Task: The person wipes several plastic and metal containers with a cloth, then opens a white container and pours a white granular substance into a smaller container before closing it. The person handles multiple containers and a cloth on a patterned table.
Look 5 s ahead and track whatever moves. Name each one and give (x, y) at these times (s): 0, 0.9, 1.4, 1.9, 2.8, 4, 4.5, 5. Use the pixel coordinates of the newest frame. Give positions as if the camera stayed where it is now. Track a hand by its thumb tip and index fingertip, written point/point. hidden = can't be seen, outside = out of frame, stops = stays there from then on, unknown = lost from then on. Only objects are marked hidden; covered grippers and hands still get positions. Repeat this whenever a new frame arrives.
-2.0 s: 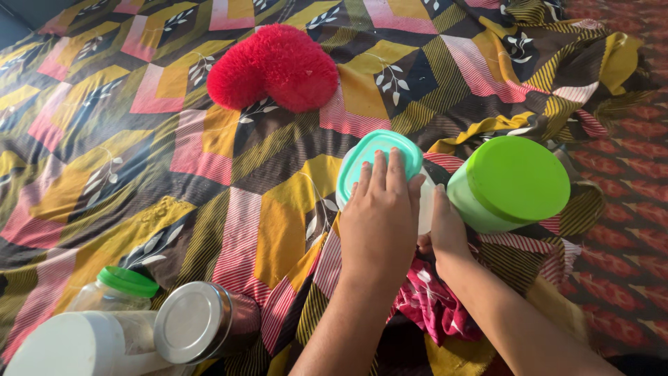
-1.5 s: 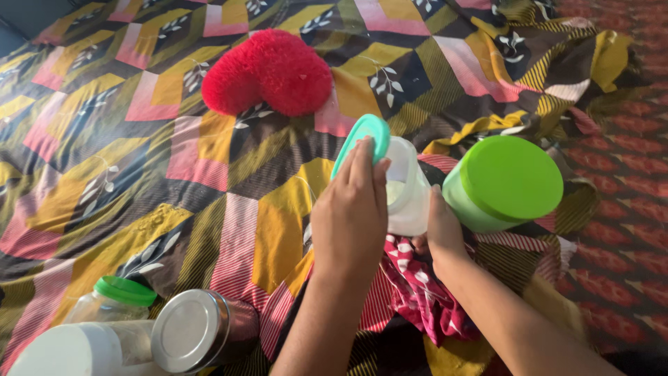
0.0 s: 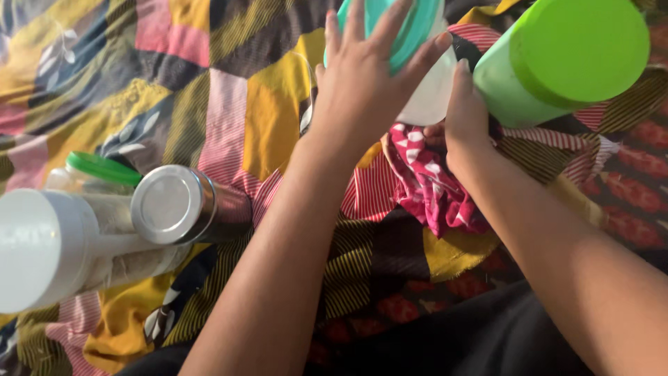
teal plastic lid: (384, 23) (275, 41) (303, 100) (315, 98) (305, 106) (309, 110) (292, 120) (313, 149)
small translucent square container: (423, 84) (338, 116) (317, 151) (318, 142) (318, 147) (318, 143) (306, 142) (317, 164)
left hand: (446, 54)/outside (350, 53)/outside (251, 82)/(230, 64) (244, 65)/(263, 59) (285, 53)/(266, 55) (261, 52)/(280, 64) (279, 53)/(256, 69) (298, 68)/(281, 92)
right hand: (466, 66)/(436, 89) (405, 74)/(400, 80) (336, 90)/(335, 59) (318, 90)/(344, 21) (325, 74)/(336, 44) (346, 63)/(334, 55) (300, 90)/(318, 47) (333, 81)/(314, 85)

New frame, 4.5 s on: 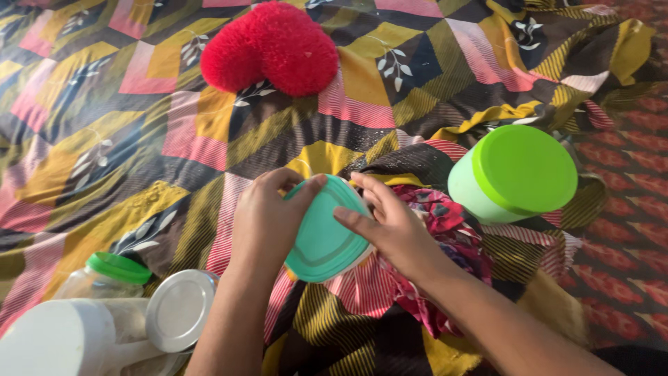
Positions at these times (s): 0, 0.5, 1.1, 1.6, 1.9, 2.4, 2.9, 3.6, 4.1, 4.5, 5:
teal plastic lid: (327, 228) (341, 251) (339, 242) (355, 235) (362, 238) (348, 222) (360, 244) (352, 245) (362, 230) (334, 196) (332, 211)
small translucent square container: (336, 245) (344, 264) (340, 260) (363, 268) (364, 267) (361, 260) (365, 277) (359, 273) (364, 266) (346, 237) (352, 239)
pink patterned cloth: (438, 251) (438, 251) (438, 251) (438, 251) (438, 251) (438, 251) (438, 251) (438, 251) (438, 251) (433, 274) (436, 259)
left hand: (323, 182)/(300, 188) (336, 193)/(318, 206) (321, 189)/(305, 206) (328, 186)/(311, 193) (353, 191)/(336, 197) (310, 195)/(291, 216) (340, 192)/(331, 208) (335, 191)/(315, 219) (332, 192)/(319, 229) (289, 185)/(275, 214) (392, 202)/(370, 168)
right hand: (340, 210)/(346, 176) (361, 203)/(342, 202) (367, 203)/(349, 207) (373, 199)/(360, 186) (378, 199)/(368, 184) (374, 199)/(374, 180) (383, 195)/(366, 207) (370, 206)/(357, 202) (385, 191)/(371, 196) (399, 237)/(401, 185) (406, 224)/(411, 193)

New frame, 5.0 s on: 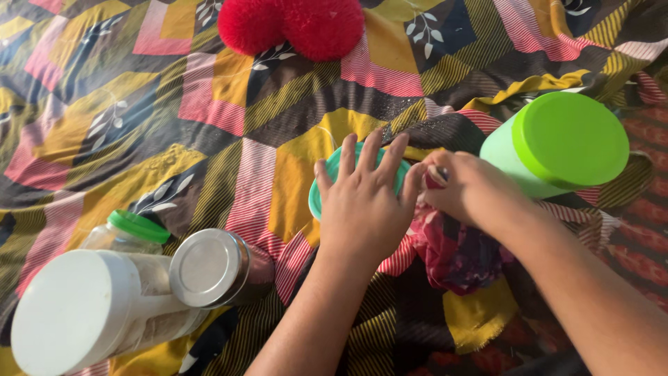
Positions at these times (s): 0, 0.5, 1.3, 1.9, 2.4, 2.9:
teal plastic lid: (357, 180) (372, 168) (364, 177) (364, 156) (360, 164) (356, 172)
small translucent square container: (376, 209) (410, 202) (379, 185) (387, 176) (348, 179) (385, 171)
pink patterned cloth: (459, 235) (604, 95) (395, 250) (430, 202) (433, 176) (437, 189)
left hand: (422, 173)/(400, 136) (404, 157)/(361, 130) (351, 158)/(342, 143) (369, 147)/(341, 117) (382, 194)/(364, 114) (394, 198)/(359, 103)
right hand: (429, 198)/(435, 167) (515, 92)/(517, 59) (393, 184)/(397, 154) (422, 162)/(423, 129) (399, 188)/(388, 150) (429, 170)/(419, 136)

